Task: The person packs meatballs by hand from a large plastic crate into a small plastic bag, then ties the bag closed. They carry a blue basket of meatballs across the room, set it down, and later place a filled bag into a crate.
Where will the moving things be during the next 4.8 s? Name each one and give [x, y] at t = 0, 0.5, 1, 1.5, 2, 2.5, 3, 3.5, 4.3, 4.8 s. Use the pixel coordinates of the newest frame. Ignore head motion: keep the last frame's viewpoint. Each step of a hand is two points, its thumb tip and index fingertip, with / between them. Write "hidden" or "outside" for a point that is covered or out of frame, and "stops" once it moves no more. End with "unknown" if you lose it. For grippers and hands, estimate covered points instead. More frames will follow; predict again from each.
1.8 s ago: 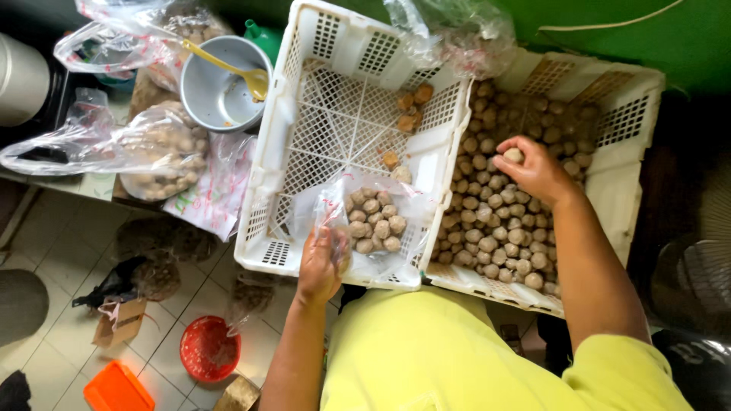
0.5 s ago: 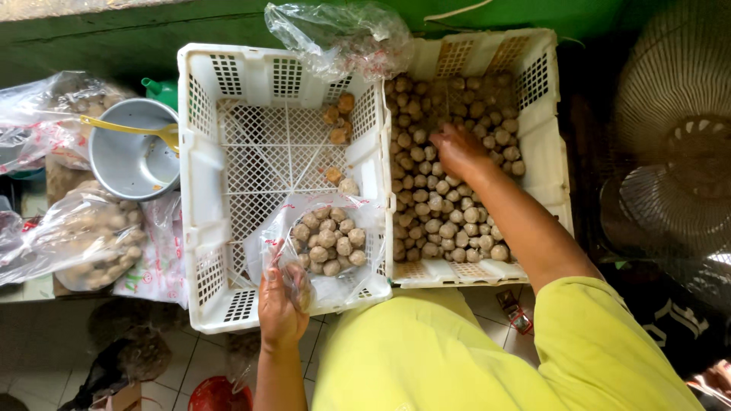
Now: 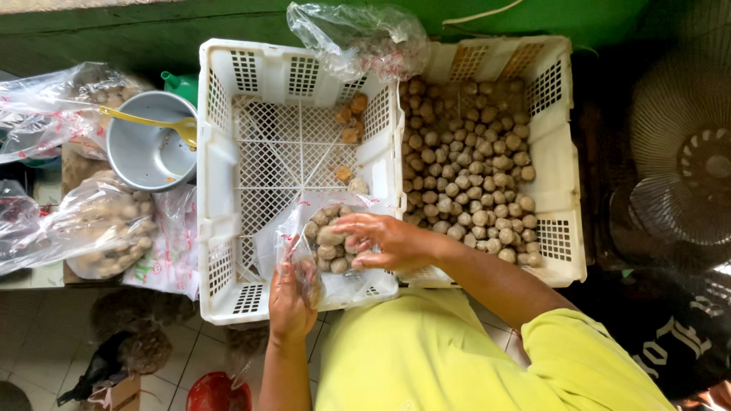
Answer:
right hand: [357, 263]/[336, 232] [431, 132]/[436, 107] [407, 133]/[409, 122] [468, 150]/[469, 134] [412, 110]/[404, 95] [386, 238]/[373, 235] [405, 116]/[404, 107] [386, 222]/[371, 206] [474, 120]/[477, 106] [418, 149]/[412, 145]

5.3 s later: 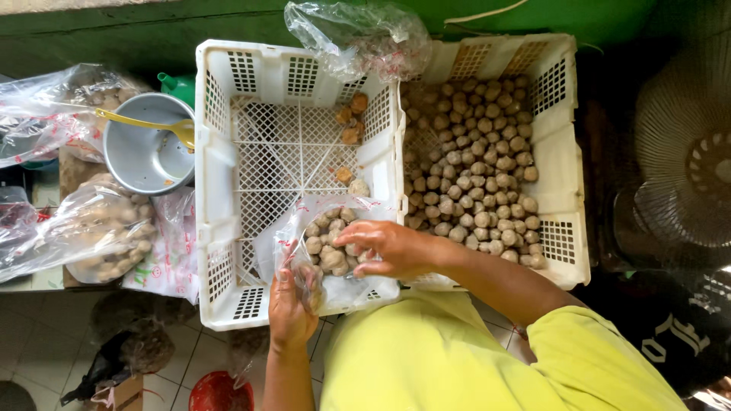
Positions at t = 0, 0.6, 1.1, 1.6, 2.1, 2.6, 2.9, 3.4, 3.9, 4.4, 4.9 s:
left hand: [281, 270]/[294, 241] [279, 270]/[292, 241] [294, 261]/[307, 234] [284, 266]/[296, 237] [275, 272]/[287, 242] [275, 269]/[287, 239] [273, 269]/[286, 239] [276, 267]/[288, 237] [285, 261]/[297, 233] [280, 266]/[292, 238] [276, 269]/[286, 240]
right hand: [358, 273]/[337, 245] [431, 127]/[433, 121] [487, 128]/[487, 120] [443, 231]/[432, 204] [479, 155]/[472, 125] [415, 233]/[414, 216] [468, 157]/[464, 135] [428, 224]/[421, 219] [375, 276]/[366, 242] [462, 239]/[446, 220] [452, 207]/[441, 188]

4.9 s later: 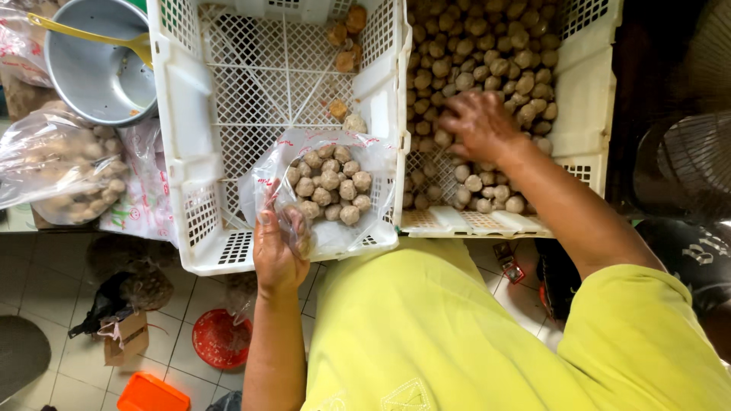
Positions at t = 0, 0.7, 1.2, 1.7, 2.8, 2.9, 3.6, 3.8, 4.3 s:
left hand: [263, 211]/[274, 180] [270, 213]/[282, 183] [279, 207]/[291, 177] [284, 204]/[296, 175] [270, 210]/[283, 179] [268, 209]/[282, 180] stops
right hand: [456, 147]/[445, 125] [491, 196]/[486, 164] [458, 180]/[440, 162] [407, 167]/[396, 134] [455, 157]/[462, 119] [478, 119]/[486, 82] [495, 152]/[500, 148] [513, 122]/[519, 114] [489, 201]/[490, 170]

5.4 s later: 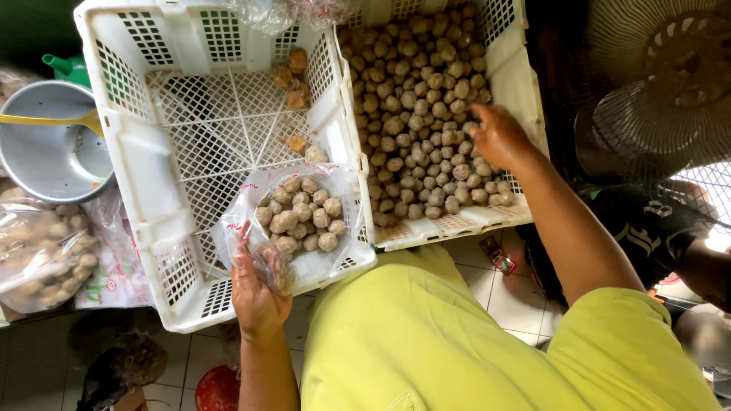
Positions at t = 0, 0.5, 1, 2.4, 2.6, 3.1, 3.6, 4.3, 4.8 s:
small clear plastic bag of meatballs: [295, 218] [292, 222] [294, 221] [298, 200] [310, 203] [243, 194] [261, 200] [288, 212] [276, 194]
left hand: [235, 255]/[248, 221] [231, 258]/[241, 224] [232, 257]/[243, 225] [198, 209]/[196, 199] [247, 203]/[251, 195] [136, 204]/[136, 197] [179, 235]/[185, 221] [222, 217]/[226, 207] [311, 214]/[286, 176]
right hand: [470, 133]/[470, 106] [422, 144]/[424, 106] [393, 139]/[386, 140] [350, 176]/[363, 178] [318, 174]/[331, 181] [186, 316]/[180, 271] [210, 156]/[219, 125] [266, 209]/[254, 202] [309, 223]/[300, 207]

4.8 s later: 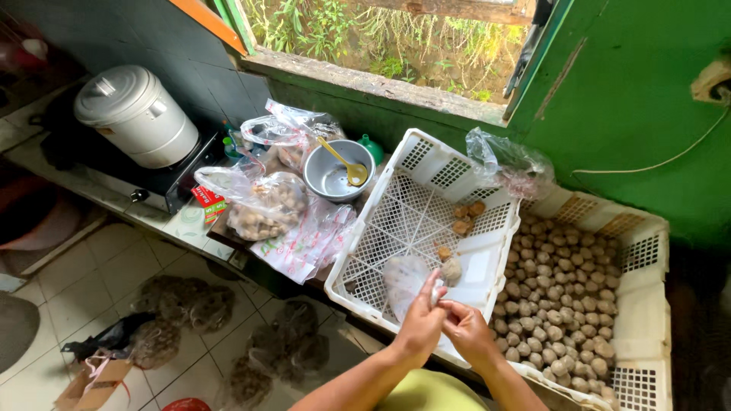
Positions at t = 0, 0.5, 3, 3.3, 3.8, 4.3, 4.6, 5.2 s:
small clear plastic bag of meatballs: [409, 285] [416, 300] [570, 67] [541, 84] stops
large pale meatball: [451, 271] [451, 271] [451, 271] [451, 271] [451, 271] [451, 271] [460, 280] [460, 219]
left hand: [441, 308]/[442, 273] [415, 298]/[421, 288] [401, 312]/[392, 294] [417, 357]/[427, 326] [499, 81]/[483, 83] [546, 169]/[534, 137] [441, 296]/[454, 277] [462, 229]/[458, 208]
right hand: [431, 315]/[428, 302] [442, 300]/[437, 299] [603, 30]/outside [564, 364]/[583, 365] outside outside outside outside

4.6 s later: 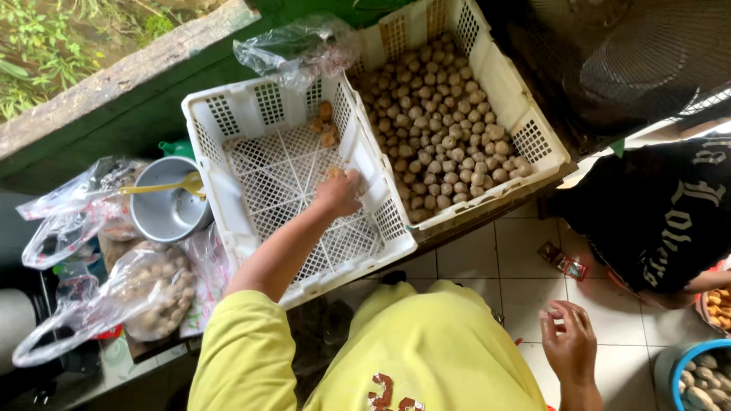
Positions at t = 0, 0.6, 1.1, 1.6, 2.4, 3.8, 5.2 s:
large pale meatball: [354, 179] [308, 132] [312, 136] [316, 140] [316, 140] hidden hidden
left hand: [355, 204]/[351, 180] [318, 138]/[298, 124] [320, 140]/[320, 129] [346, 186]/[339, 175] [320, 123]/[310, 111] [486, 300]/[488, 290] [701, 380]/[677, 364]
right hand: [544, 312]/[549, 304] [504, 313]/[510, 304] [508, 311]/[512, 304] [509, 308]/[514, 300] [506, 320]/[512, 313] outside outside

